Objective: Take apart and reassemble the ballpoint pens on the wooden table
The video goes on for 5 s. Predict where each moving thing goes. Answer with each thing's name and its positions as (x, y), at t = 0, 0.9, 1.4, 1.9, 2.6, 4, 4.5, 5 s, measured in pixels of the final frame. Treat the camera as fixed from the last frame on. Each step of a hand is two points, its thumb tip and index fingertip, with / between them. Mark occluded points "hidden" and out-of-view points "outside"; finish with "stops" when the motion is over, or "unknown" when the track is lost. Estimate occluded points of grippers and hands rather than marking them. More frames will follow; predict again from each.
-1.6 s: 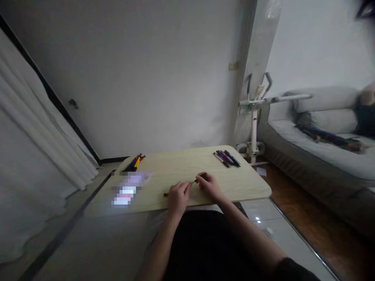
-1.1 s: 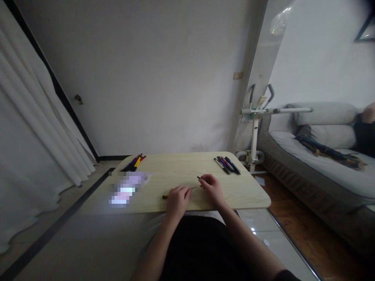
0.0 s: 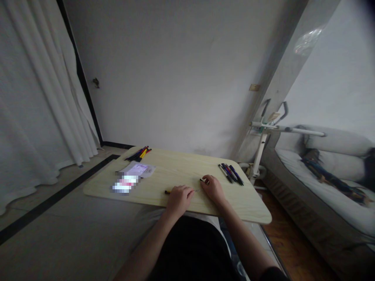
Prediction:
yellow pen barrel: (176, 192) (176, 192) (176, 192) (175, 193) (175, 192) (176, 192) (178, 192) (186, 190)
right hand: (204, 182)/(203, 179) (201, 193)/(199, 191) (202, 191)/(200, 191) (208, 184)/(208, 185) (206, 187)/(206, 186) (207, 189)/(203, 187) (200, 194)/(197, 195) (202, 193)/(199, 193)

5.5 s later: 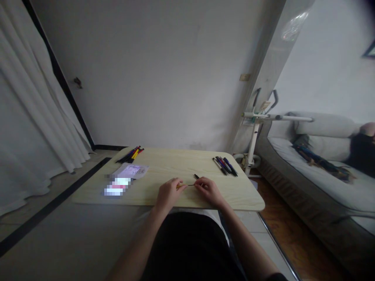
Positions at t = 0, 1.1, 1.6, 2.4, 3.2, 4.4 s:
yellow pen barrel: (178, 185) (175, 179) (175, 181) (176, 182) (168, 177) (168, 179)
left hand: (186, 186)/(184, 184) (177, 178)/(180, 181) (179, 180)/(179, 186) (180, 181)/(181, 185) (171, 174)/(172, 177) (171, 176)/(173, 180)

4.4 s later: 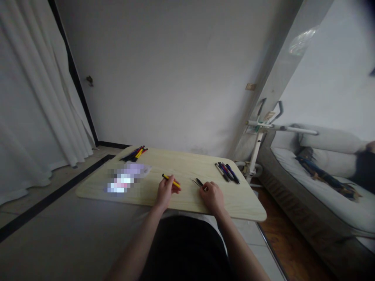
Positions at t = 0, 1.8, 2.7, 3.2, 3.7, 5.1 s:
yellow pen barrel: (172, 181) (175, 181) (176, 183) (179, 185) (184, 186) (194, 187)
left hand: (175, 178)/(176, 182) (181, 179)/(179, 181) (181, 180)/(176, 174) (184, 179)/(181, 177) (185, 179)/(184, 176) (182, 191)/(183, 189)
right hand: (203, 189)/(203, 190) (256, 231)/(262, 237) unknown

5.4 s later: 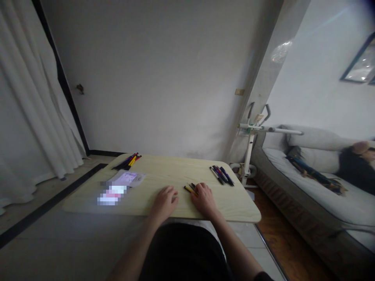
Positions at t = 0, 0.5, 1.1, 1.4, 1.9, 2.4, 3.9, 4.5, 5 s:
yellow pen barrel: (190, 191) (192, 190) (192, 187) (192, 187) (187, 191) (187, 196) (180, 198) stops
left hand: (177, 197)/(179, 196) (177, 197)/(179, 195) (176, 198)/(178, 196) (177, 198)/(179, 196) (177, 198)/(180, 192) (185, 197)/(187, 197) (126, 180)/(130, 175) (113, 182)/(120, 180) (114, 180)/(117, 181)

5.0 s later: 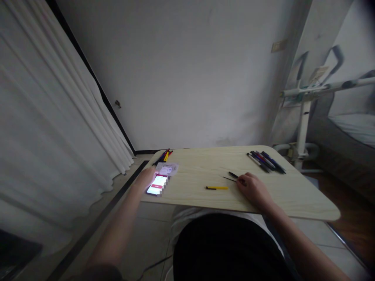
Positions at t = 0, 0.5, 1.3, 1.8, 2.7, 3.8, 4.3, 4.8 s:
yellow pen barrel: (216, 188) (216, 188) (214, 186) (206, 175) (209, 177) (219, 184) hidden hidden
thin pen ink refill: (230, 179) (230, 179) (235, 179) (232, 179) (237, 173) (247, 177) (243, 180) (237, 179)
left hand: (155, 174)/(158, 175) (159, 173)/(163, 169) (213, 187)/(216, 189) (210, 177)/(212, 178) (217, 177)/(218, 181) (225, 186)/(228, 187) (223, 184)/(226, 187) (222, 184)/(225, 186)
right hand: (239, 181)/(238, 183) (240, 181)/(238, 182) (239, 182)/(238, 182) (235, 186)/(235, 181) (227, 177)/(223, 174) (232, 174)/(229, 179) (226, 179)/(222, 176) (224, 178)/(219, 181)

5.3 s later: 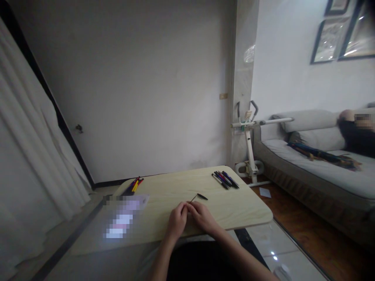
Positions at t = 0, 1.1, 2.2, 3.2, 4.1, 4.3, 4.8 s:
yellow pen barrel: hidden (175, 202) (178, 203) (180, 206) (186, 210) stops
thin pen ink refill: (193, 199) (175, 193) (179, 193) (184, 197) (193, 202) stops
left hand: (188, 206)/(191, 208) (180, 202)/(181, 200) (182, 203)/(183, 202) (183, 205)/(187, 209) (190, 210)/(192, 217) stops
right hand: (189, 206)/(183, 206) (203, 202)/(199, 199) (199, 208)/(198, 208) (194, 200)/(195, 202) (199, 195)/(202, 199) stops

